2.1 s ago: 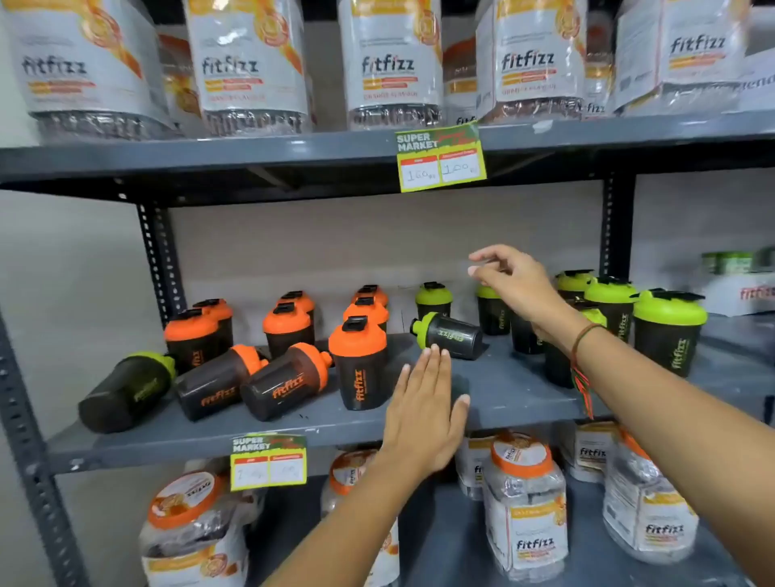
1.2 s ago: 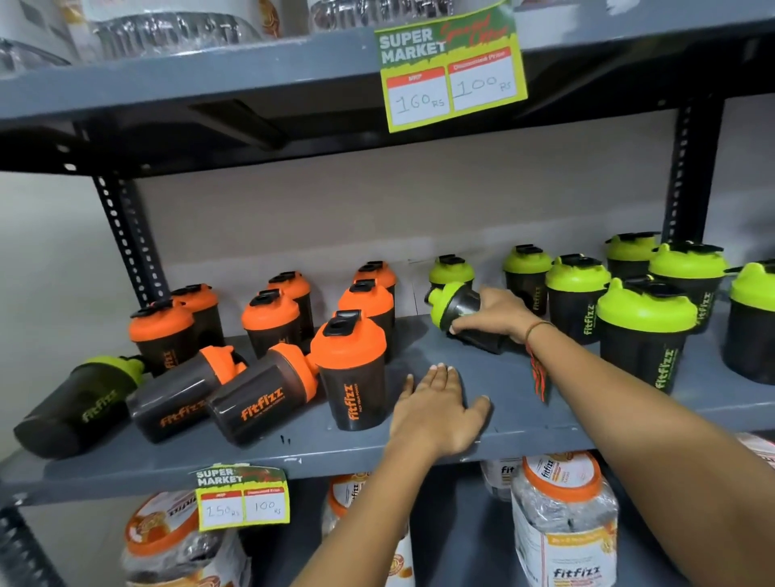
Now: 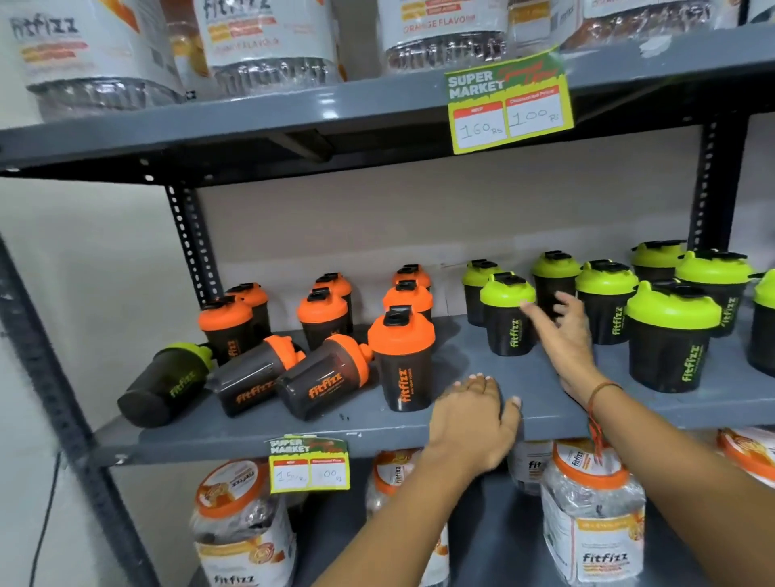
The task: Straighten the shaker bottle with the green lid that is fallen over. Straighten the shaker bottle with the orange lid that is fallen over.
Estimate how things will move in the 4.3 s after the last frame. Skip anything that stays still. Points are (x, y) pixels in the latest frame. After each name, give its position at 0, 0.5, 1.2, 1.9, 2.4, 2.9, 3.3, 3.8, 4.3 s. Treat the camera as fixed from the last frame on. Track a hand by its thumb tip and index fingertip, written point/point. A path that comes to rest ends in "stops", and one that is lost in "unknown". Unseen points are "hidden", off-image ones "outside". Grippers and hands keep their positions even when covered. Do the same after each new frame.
black shaker bottle with orange lid: (325, 378) (325, 378) (313, 383) (327, 363) (316, 379) (318, 363) stops
black shaker bottle with green lid: (166, 385) (166, 385) (166, 385) (166, 385) (166, 385) (166, 385) (166, 385) (176, 382) (151, 333)
left hand: (512, 397)/(487, 386) (314, 472)/(306, 410) (218, 432)/(202, 410) (218, 435)/(204, 412) (219, 437)/(205, 412) (131, 477)/(111, 443) (138, 437)/(125, 440) (165, 425)/(154, 400) (167, 424)/(162, 402)
right hand: (521, 302)/(551, 295) (446, 312)/(453, 304) (338, 378)/(306, 345) (315, 374)/(297, 372) (313, 372)/(257, 353) (183, 370)/(184, 333) (143, 350)/(192, 332) (133, 381)/(199, 338) (118, 336)/(184, 302)

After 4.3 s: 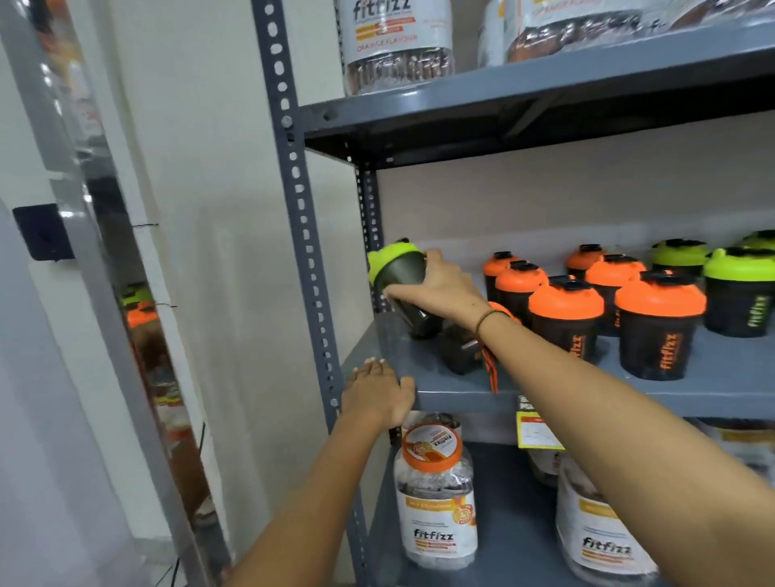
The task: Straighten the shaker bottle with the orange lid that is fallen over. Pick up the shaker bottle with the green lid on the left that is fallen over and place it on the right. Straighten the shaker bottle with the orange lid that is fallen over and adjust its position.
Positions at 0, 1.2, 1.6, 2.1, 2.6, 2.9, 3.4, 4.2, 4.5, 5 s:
black shaker bottle with green lid: (406, 288) outside outside stops
black shaker bottle with orange lid: (466, 346) (466, 346) (466, 346) (466, 346) (467, 342) (458, 336) (460, 333) (436, 326) stops
left hand: (404, 376)/(381, 359) (423, 368)/(417, 359) (434, 356)/(423, 345) (427, 364)/(413, 358) (411, 364)/(395, 352) (410, 365)/(394, 351) (411, 365)/(395, 350) (406, 366)/(395, 351) (403, 362)/(401, 363) (461, 353)/(416, 328)
right hand: (384, 289)/(418, 264) (744, 315)/outside (769, 295)/outside (529, 276)/(537, 249) (442, 317)/(472, 304) (437, 309)/(481, 290) (438, 315)/(489, 293) (408, 350)/(459, 326) (425, 344)/(466, 310) (539, 346)/(614, 305)

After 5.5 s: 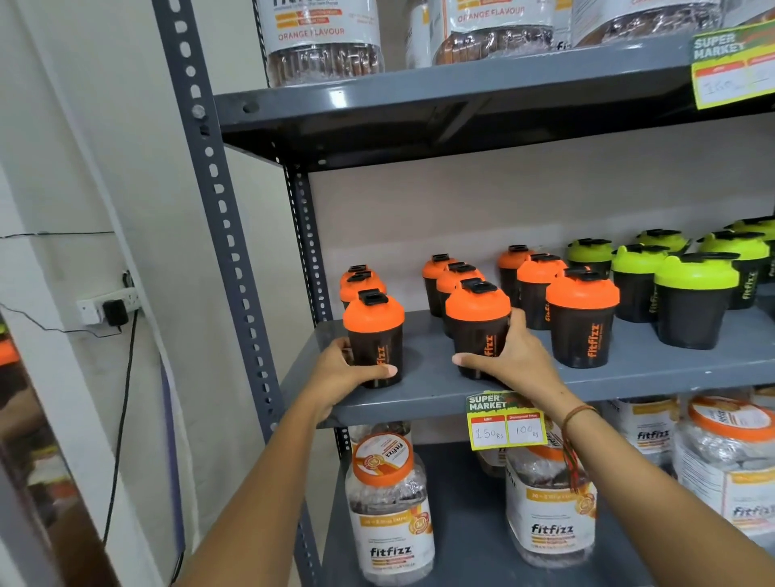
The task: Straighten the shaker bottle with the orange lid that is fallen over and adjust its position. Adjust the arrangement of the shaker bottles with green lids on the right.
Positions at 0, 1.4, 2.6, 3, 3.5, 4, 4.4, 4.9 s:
black shaker bottle with orange lid: (478, 329) (479, 328) (498, 325) (492, 326) stops
black shaker bottle with green lid: (695, 300) (695, 300) (695, 300) (695, 300) (695, 300) (695, 300) (690, 298) (711, 302)
left hand: (396, 372)/(364, 346) (499, 363)/(427, 321) (536, 357)/(498, 343) (533, 358)/(492, 346) (519, 329)/(445, 298) outside/(666, 286) (754, 309)/(655, 297) (771, 322)/(699, 304)
right hand: (453, 358)/(495, 322) (588, 306)/(650, 269) (575, 359)/(591, 314) (577, 359)/(594, 310) (591, 337)/(604, 289) outside outside outside

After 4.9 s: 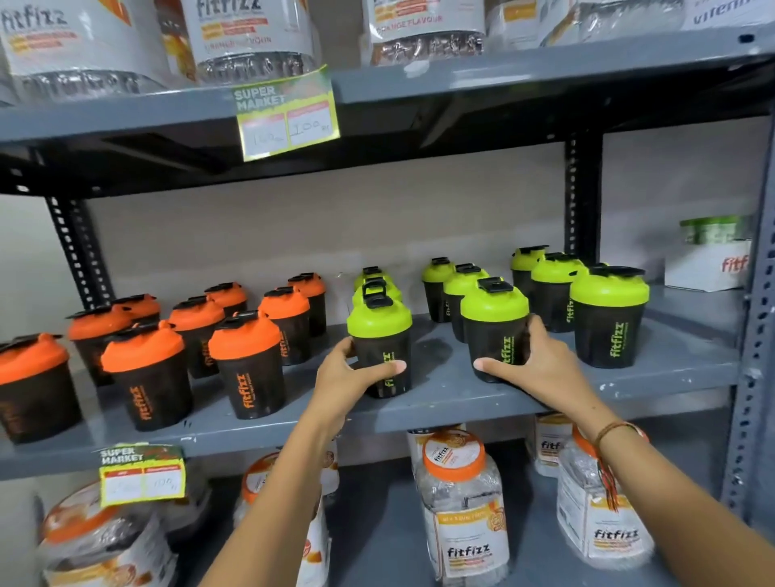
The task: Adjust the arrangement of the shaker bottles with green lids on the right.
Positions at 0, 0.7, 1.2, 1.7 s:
left hand: (404, 367)/(376, 345) (401, 354)/(336, 319) (523, 379)/(448, 332) (525, 366)/(472, 342)
right hand: (474, 363)/(511, 330) (480, 362)/(517, 310) (586, 355)/(645, 317) (588, 352)/(629, 325)

